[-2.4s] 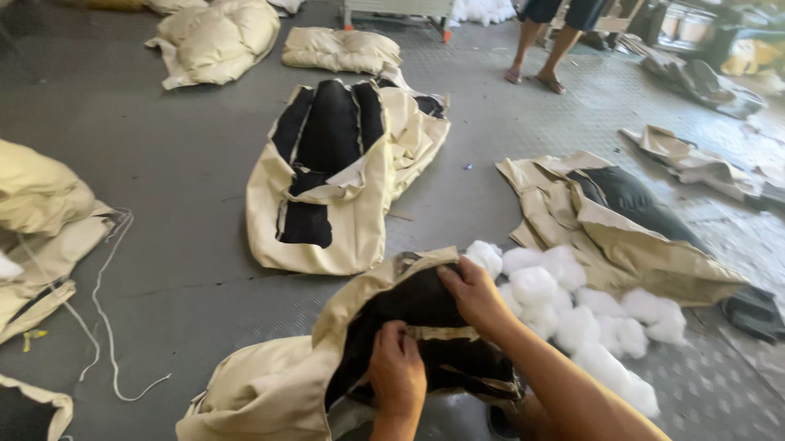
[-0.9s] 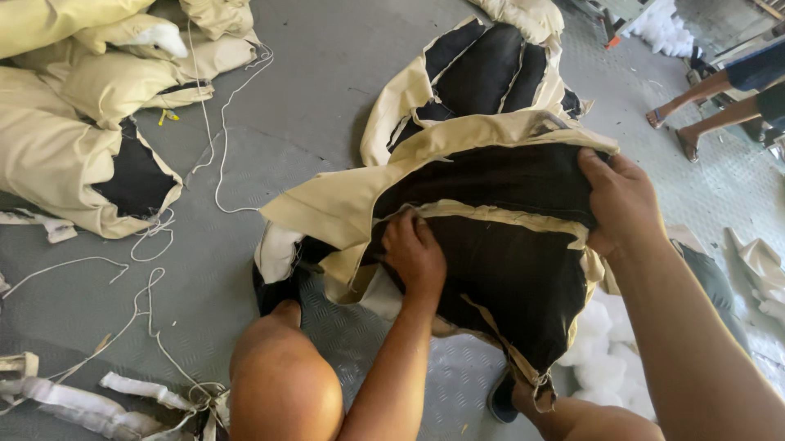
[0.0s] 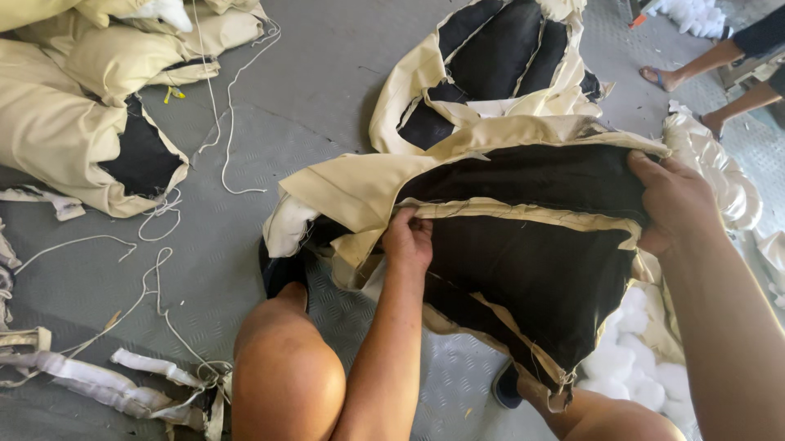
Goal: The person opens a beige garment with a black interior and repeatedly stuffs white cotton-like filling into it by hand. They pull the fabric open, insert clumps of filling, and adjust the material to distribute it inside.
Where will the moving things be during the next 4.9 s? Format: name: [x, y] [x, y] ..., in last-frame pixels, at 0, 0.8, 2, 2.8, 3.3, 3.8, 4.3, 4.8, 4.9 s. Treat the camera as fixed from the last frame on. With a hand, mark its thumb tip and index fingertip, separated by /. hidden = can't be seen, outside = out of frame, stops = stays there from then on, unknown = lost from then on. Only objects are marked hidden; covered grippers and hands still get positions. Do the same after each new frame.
beige cover with black lining: [472, 233] [483, 244] [371, 286] [364, 282] [362, 259] [367, 256] [370, 263] stops
left hand: [411, 201]/[403, 195] [427, 210]/[416, 198] [367, 297]/[375, 281] [333, 286]/[341, 267] [322, 266]/[331, 252] [327, 261]/[336, 248] [337, 264]/[346, 253] [345, 264]/[351, 251] [347, 263]/[351, 251]
right hand: [637, 152]/[621, 150] [641, 193]/[632, 186] [494, 340]/[486, 347] [488, 330]/[480, 322] [501, 316]/[484, 307] [501, 314]/[485, 304] [506, 318]/[490, 307] [508, 320]/[495, 312] [507, 320]/[495, 311]

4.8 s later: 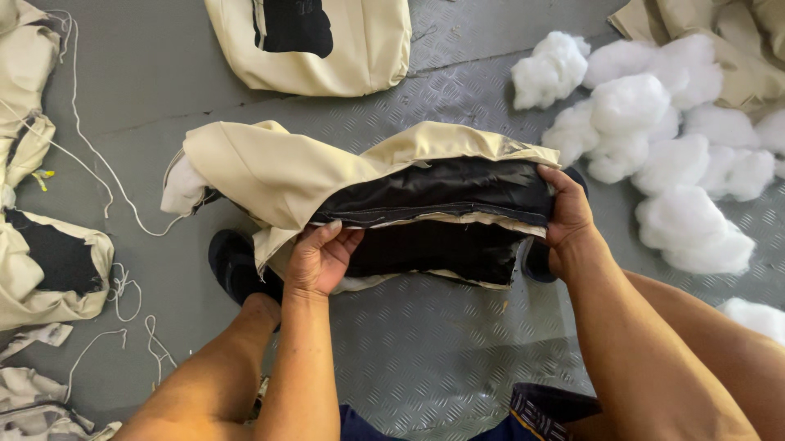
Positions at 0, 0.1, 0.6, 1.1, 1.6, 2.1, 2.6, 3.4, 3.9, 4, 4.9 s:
beige cover with black lining: [362, 206] [364, 205] [321, 124] [293, 49] [382, 114] [386, 123] [382, 114] outside [274, 182] [275, 191] [309, 211]
left hand: [336, 226]/[335, 209] [338, 224]/[335, 209] [325, 155]/[343, 146] [366, 155]/[380, 150] [386, 205]/[398, 201] [377, 186]/[387, 185] [329, 197]/[357, 181] unknown
right hand: [543, 169]/[526, 166] [542, 169]/[526, 166] [387, 190]/[377, 156] [247, 377]/[212, 344] [362, 239]/[356, 227] [393, 248]/[392, 217] [377, 210]/[376, 191] [151, 140]/[138, 92] [391, 254]/[396, 231] [390, 254]/[393, 239] [435, 243]/[448, 234]

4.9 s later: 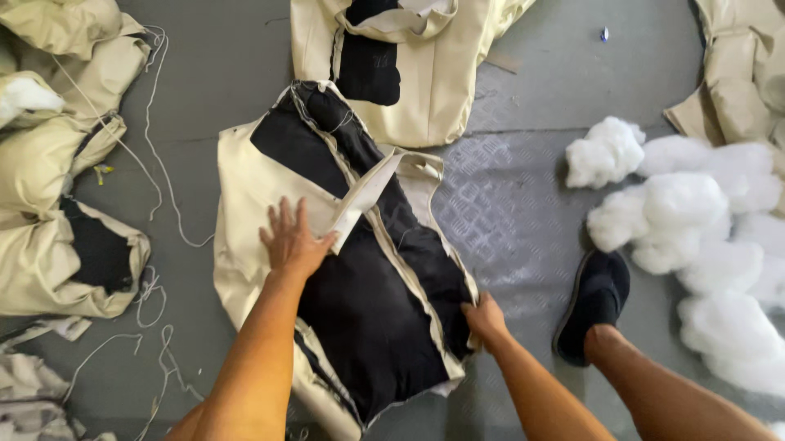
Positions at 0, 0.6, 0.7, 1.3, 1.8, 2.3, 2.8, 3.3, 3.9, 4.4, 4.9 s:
beige cover with black lining: [346, 251] [333, 243] [332, 231] [332, 206] [324, 194] [321, 191] [319, 188] [326, 187] [324, 182] stops
left hand: [335, 238]/[299, 199] [248, 103]/[247, 84] [200, 53]/[201, 30] [351, 228]/[354, 211] [421, 285]/[419, 283] [404, 268]/[405, 262] [397, 258]/[397, 253] [418, 265]/[417, 260] [402, 261]/[404, 256] [382, 259]/[391, 249] [378, 264]/[390, 251]
right hand: [461, 303]/[474, 296] [447, 286]/[450, 275] [447, 269]/[447, 256] [442, 259]/[444, 257] [439, 286]/[436, 259] [436, 281]/[434, 268] [444, 272]/[447, 265] [439, 284]/[439, 272] [429, 283]/[432, 272] [402, 290]/[407, 283] [400, 294]/[408, 289]

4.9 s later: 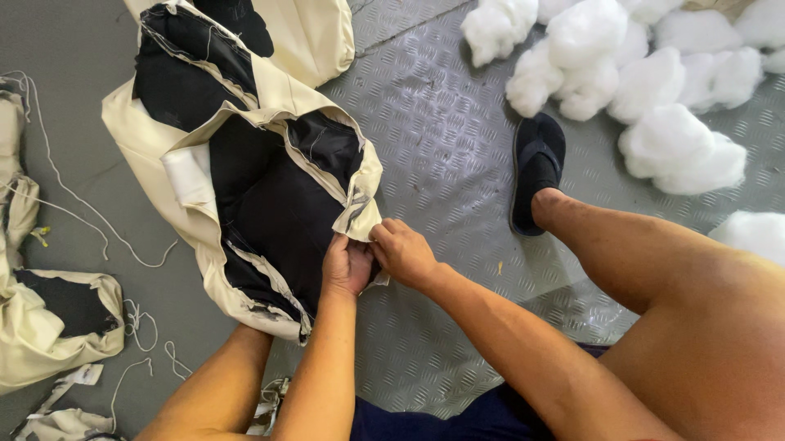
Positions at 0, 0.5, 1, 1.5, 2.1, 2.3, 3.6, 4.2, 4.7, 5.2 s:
beige cover with black lining: [249, 172] [251, 171] [270, 190] [266, 192] [243, 174] [245, 179] [230, 154] stops
large clump of white filling: [681, 149] [681, 149] [681, 149] [629, 185] [612, 162] [584, 185] [423, 176] [363, 195] [385, 198] [409, 218]
left hand: [346, 226]/[353, 210] [368, 221]/[366, 215] [389, 249]/[385, 244] [351, 264]/[346, 260] [344, 252]/[344, 248] [345, 258]/[344, 255] [423, 175]/[403, 166] [353, 158]/[364, 169] [328, 178]/[345, 182] [397, 172]/[390, 164]
right hand: [371, 246]/[377, 239] [406, 224]/[407, 215] [628, 109]/[643, 74] [600, 219]/[612, 206] [622, 159]/[629, 145] [539, 183]/[575, 153] [442, 187]/[444, 183] [494, 117]/[492, 129] [433, 159]/[426, 164] [422, 196]/[421, 176]

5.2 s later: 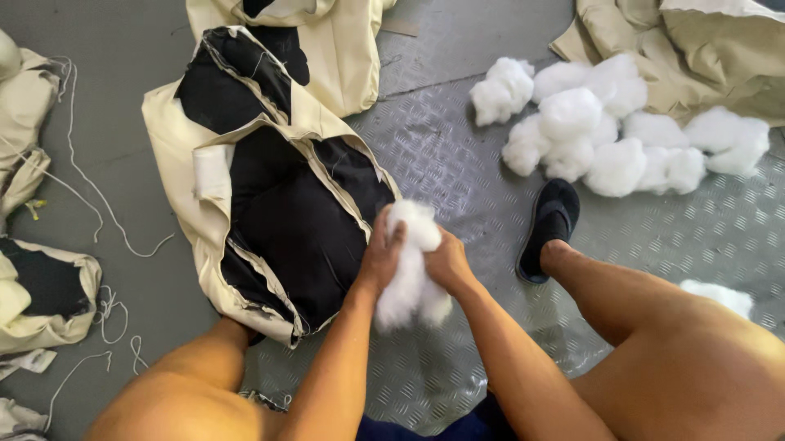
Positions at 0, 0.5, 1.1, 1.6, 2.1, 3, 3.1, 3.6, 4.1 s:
large clump of white filling: [411, 263] [400, 243] [418, 268] [383, 242] [403, 247] [424, 253] [427, 258] [412, 241] [433, 263]
left hand: [401, 222]/[394, 214] [351, 215]/[364, 220] [408, 226]/[413, 221] [351, 201]/[370, 201] [373, 209]/[381, 209] [393, 212]/[405, 222] [401, 216]/[406, 229] [364, 204]/[381, 208] [413, 224]/[418, 221]
right hand: [419, 247]/[420, 229] [424, 237]/[432, 213] [431, 241]/[436, 229] [476, 240]/[488, 227] [401, 251]/[404, 223] [415, 259]/[424, 225] [418, 255]/[422, 228] [471, 250]/[475, 232] [441, 251]/[437, 234]

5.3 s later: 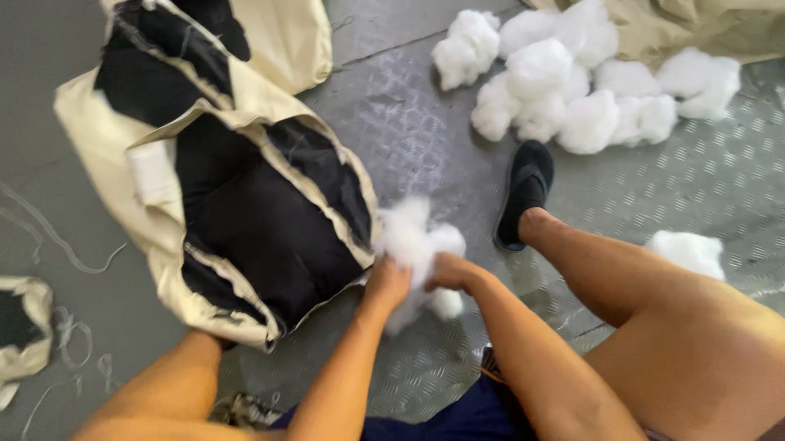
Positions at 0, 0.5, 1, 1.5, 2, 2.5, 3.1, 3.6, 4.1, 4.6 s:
large clump of white filling: [413, 257] [431, 285] [430, 334] [396, 341] stops
small clump of white filling: [494, 108] [494, 108] [480, 132] [377, 222] [315, 220] [380, 238] [330, 226] [392, 241] [381, 236] [392, 235]
left hand: [404, 260]/[389, 255] [417, 290]/[413, 266] [424, 335]/[419, 319] [390, 216]/[385, 203] [304, 194]/[318, 191] [385, 226]/[375, 211] [315, 192]/[335, 187] [375, 218]/[369, 201] [371, 220]/[380, 207] [362, 224]/[365, 224]
right hand: [427, 286]/[434, 280] [479, 167]/[483, 151] [474, 170]/[485, 158] [408, 236]/[413, 224] [436, 235]/[430, 217] [381, 247]/[383, 244] [413, 270]/[414, 245] [414, 232]/[408, 225] [391, 240]/[389, 218] [432, 261]/[432, 251]

